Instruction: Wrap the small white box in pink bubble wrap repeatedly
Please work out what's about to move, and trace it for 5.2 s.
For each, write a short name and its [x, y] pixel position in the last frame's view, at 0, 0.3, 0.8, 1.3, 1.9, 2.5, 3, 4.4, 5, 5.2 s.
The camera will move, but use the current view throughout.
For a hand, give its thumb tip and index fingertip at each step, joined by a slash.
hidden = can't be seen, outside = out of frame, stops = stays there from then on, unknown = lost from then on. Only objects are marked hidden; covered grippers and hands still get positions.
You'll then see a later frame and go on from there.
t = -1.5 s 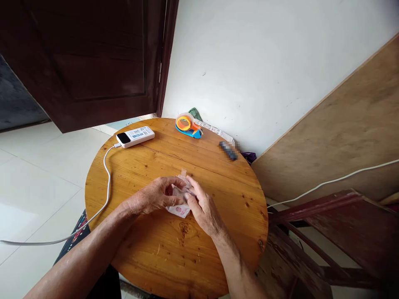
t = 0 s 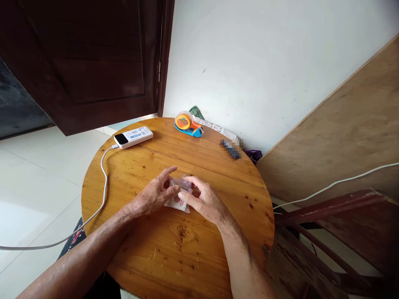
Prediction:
left hand: [179, 186]/[177, 169] [176, 182]/[175, 171] [178, 194]/[180, 187] [178, 190]/[177, 186] [173, 199]/[178, 187] [176, 194]/[178, 184] [178, 195]/[179, 192] [175, 199]/[177, 192] stops
right hand: [180, 192]/[179, 183] [180, 188]/[177, 185] [183, 176]/[180, 180] [184, 182]/[177, 185] [185, 186]/[178, 189] [186, 196]/[179, 194] [185, 194]/[181, 200] [181, 171]/[182, 174] [183, 186]/[181, 192] [186, 191]/[179, 193]

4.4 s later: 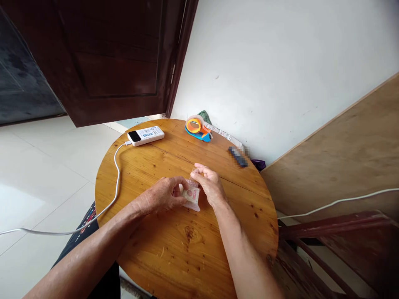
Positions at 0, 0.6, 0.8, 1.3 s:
left hand: [185, 200]/[186, 194] [185, 198]/[187, 192] [185, 198]/[187, 192] [190, 193]/[187, 192]
right hand: [191, 174]/[191, 176] [193, 189]/[190, 195] [196, 194]/[189, 195] [201, 194]/[195, 198]

